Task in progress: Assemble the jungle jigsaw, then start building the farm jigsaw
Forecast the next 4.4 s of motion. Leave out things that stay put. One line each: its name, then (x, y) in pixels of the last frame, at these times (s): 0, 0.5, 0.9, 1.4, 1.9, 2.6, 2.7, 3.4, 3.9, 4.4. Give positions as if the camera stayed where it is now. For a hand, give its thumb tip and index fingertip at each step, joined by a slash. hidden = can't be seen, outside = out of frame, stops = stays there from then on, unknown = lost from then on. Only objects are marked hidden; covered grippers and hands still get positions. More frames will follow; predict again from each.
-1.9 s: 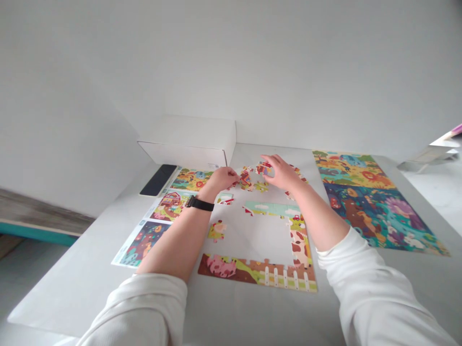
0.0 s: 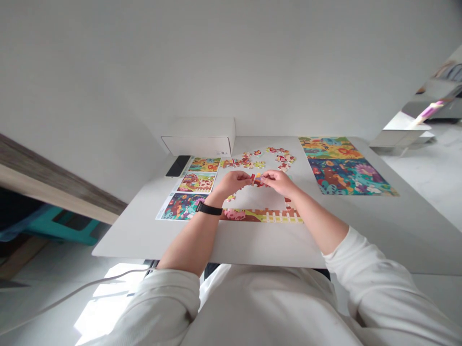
red and pink puzzle piece: (256, 179) (226, 160) (226, 166) (229, 177) (231, 183) (231, 186) stops
left hand: (254, 182)/(251, 183) (228, 166)/(225, 170) (226, 170)/(221, 174) (227, 180)/(224, 182) (228, 187)/(224, 189) (226, 186)/(225, 184) (228, 185)/(227, 181) (227, 190)/(228, 185) (228, 191)/(227, 186) (230, 195)/(228, 186)
right hand: (259, 180)/(260, 181) (264, 173)/(263, 173) (262, 177)/(261, 177) (261, 179)/(260, 179) (262, 182)/(260, 182) (261, 183)/(259, 183) (261, 183)/(259, 184) (263, 182)/(260, 182) (260, 187)/(258, 186) (236, 208)/(231, 202)

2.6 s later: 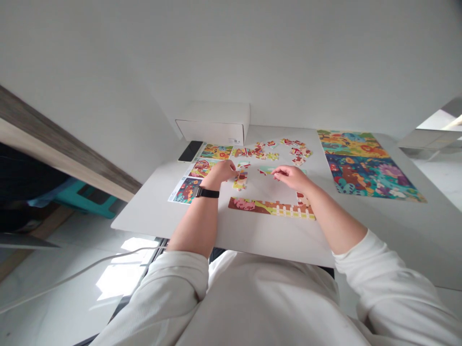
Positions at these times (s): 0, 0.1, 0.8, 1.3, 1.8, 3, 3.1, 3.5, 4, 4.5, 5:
yellow-green puzzle piece: (240, 185) (240, 185) (240, 185) (240, 185) (237, 187) (236, 193) stops
left hand: (237, 175)/(235, 173) (238, 174)/(237, 171) (237, 179)/(238, 175) (238, 181)/(238, 176) (240, 184)/(239, 176) (240, 189)/(240, 178) stops
right hand: (274, 175)/(271, 175) (273, 175)/(271, 176) (275, 174)/(272, 174) (272, 179)/(269, 178) (246, 198)/(241, 192) (244, 194)/(243, 192) (244, 195)/(243, 193) (245, 196)/(244, 194) (245, 196)/(243, 195) (244, 197)/(240, 194) (241, 210)/(237, 202)

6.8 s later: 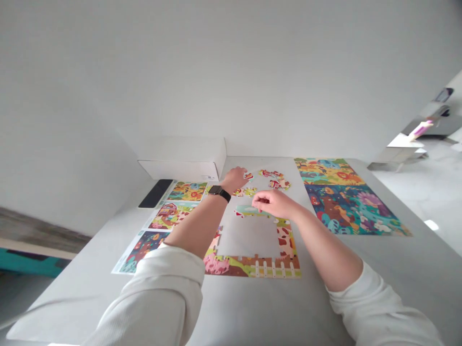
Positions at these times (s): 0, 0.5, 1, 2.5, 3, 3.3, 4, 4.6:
red roof puzzle piece: (248, 176) (249, 176) (250, 178) (241, 203) (241, 203) (241, 203) (239, 200) (233, 209)
left hand: (246, 180)/(246, 173) (247, 183)/(252, 174) (248, 178)/(250, 174) (239, 203)/(232, 195) (238, 204)/(231, 196) (238, 203)/(231, 195) (218, 208)/(222, 202) (217, 211)/(223, 207)
right hand: (253, 206)/(254, 210) (248, 205)/(248, 208) (248, 203)/(247, 206) (251, 205)/(243, 193) (250, 205)/(243, 196) (251, 205)/(241, 196) (247, 206)/(241, 199) (240, 211)/(233, 204)

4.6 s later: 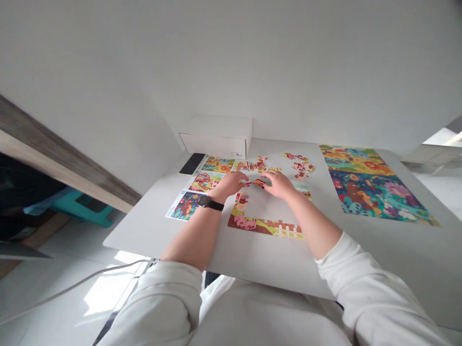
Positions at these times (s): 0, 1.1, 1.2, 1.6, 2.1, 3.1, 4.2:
left hand: (243, 184)/(248, 181) (253, 185)/(252, 181) (253, 185)/(253, 181) (252, 185)/(253, 181) (246, 181)/(251, 177) (245, 185)/(246, 185) (249, 178)/(247, 178)
right hand: (264, 185)/(259, 178) (260, 187)/(256, 184) (260, 187)/(257, 184) (262, 186)/(257, 185) (261, 186)/(258, 184) (306, 192)/(303, 190) (303, 194)/(299, 189)

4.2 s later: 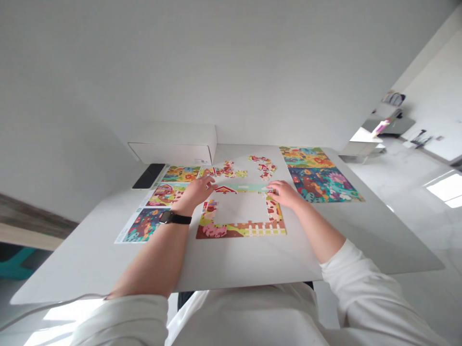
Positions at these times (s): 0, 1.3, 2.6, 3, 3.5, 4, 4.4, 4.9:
red barn window puzzle piece: (264, 168) (264, 167) (255, 171) (243, 192) (240, 182) (238, 184) (235, 179) (235, 181)
left hand: (216, 185)/(215, 185) (212, 178)/(209, 188) (224, 183)/(223, 184) (239, 194)/(239, 193) (237, 186)/(233, 189) (237, 187)/(232, 188) (233, 182)/(229, 185) (232, 183)/(228, 188)
right hand: (269, 193)/(265, 189) (265, 168)/(266, 166) (253, 174)/(253, 171) (241, 191)/(239, 185) (243, 182)/(244, 184) (243, 182)/(242, 184) (242, 190)/(239, 183) (243, 190)/(238, 186)

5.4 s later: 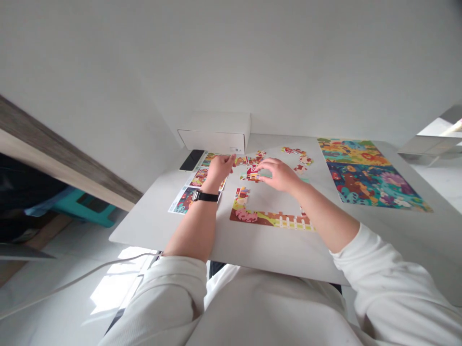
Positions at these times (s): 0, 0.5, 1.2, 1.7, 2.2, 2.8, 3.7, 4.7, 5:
red barn window puzzle piece: (253, 171) (245, 183) stops
left hand: (235, 155)/(233, 169) (244, 181)/(237, 184) (240, 183)/(236, 184) (240, 183)/(236, 183) (240, 183)/(237, 183) (239, 184)/(237, 184) (244, 179)/(246, 176) (245, 165)/(238, 177) (246, 165)/(238, 176)
right hand: (259, 178)/(255, 173) (250, 185)/(246, 181) (248, 188)/(246, 186) (248, 189)/(245, 187) (249, 188)/(245, 187) (252, 186)/(244, 188) (253, 188)/(244, 186) (318, 167)/(323, 179) (308, 172)/(306, 169)

